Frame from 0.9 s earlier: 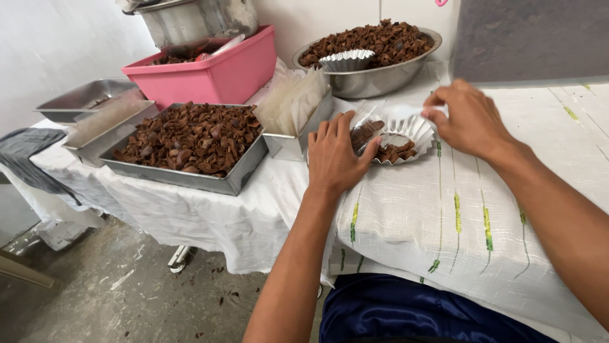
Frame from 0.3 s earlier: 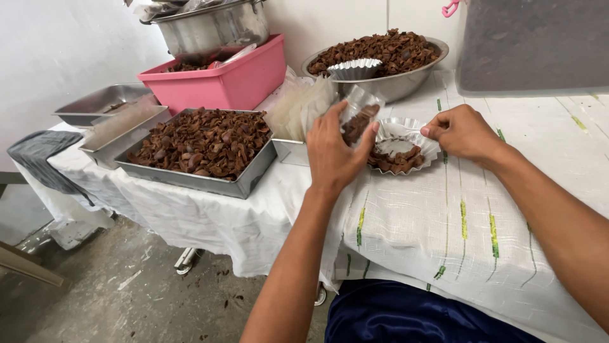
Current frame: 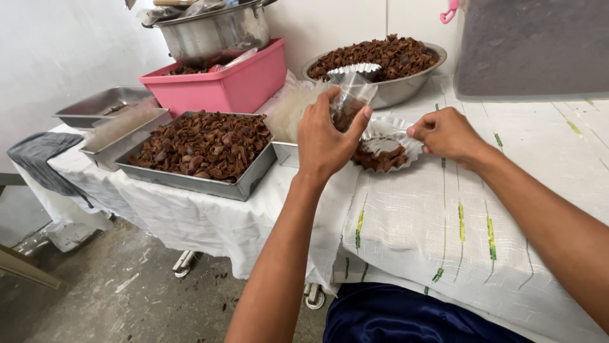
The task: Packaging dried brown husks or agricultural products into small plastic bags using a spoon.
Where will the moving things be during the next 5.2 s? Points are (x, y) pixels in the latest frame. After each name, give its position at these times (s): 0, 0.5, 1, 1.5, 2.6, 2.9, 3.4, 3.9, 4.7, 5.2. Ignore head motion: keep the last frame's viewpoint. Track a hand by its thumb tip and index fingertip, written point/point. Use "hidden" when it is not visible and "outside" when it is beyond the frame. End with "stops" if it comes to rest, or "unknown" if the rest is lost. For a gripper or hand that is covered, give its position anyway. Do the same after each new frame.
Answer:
small clear plastic bag of brown husks: (350, 102) (362, 136) (362, 141) (361, 141) (363, 144) stops
white plastic spoon: (395, 135) (406, 136) (406, 144) (399, 137) (404, 144) (400, 120) (402, 146) (404, 131) (403, 145) (404, 117)
left hand: (371, 114)/(337, 94) (378, 144)/(352, 121) (377, 148)/(351, 125) (377, 150)/(352, 122) (377, 154)/(352, 126) stops
right hand: (412, 134)/(411, 137) (416, 126)/(419, 125) (418, 137)/(416, 135) (419, 132)/(418, 128) (420, 136)/(415, 137) (419, 119)/(418, 121) (413, 141)/(416, 142) (423, 125)/(422, 127) (416, 135)/(422, 143) (420, 116)/(426, 115)

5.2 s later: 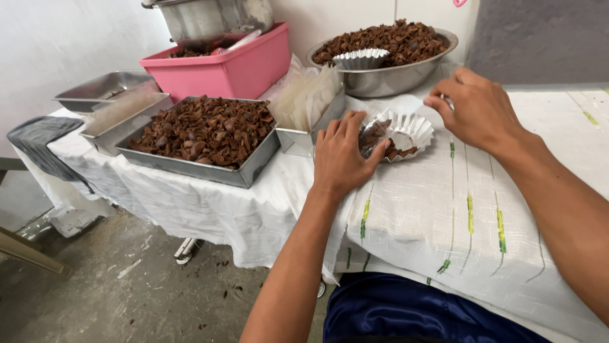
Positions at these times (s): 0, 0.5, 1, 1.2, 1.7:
white plastic spoon: (413, 103) (408, 136) (409, 113) (411, 108) (418, 130)
right hand: (430, 102)/(436, 101) (413, 134)/(423, 137) (423, 114)/(433, 118) (420, 109)/(425, 102) (432, 129)/(435, 122)

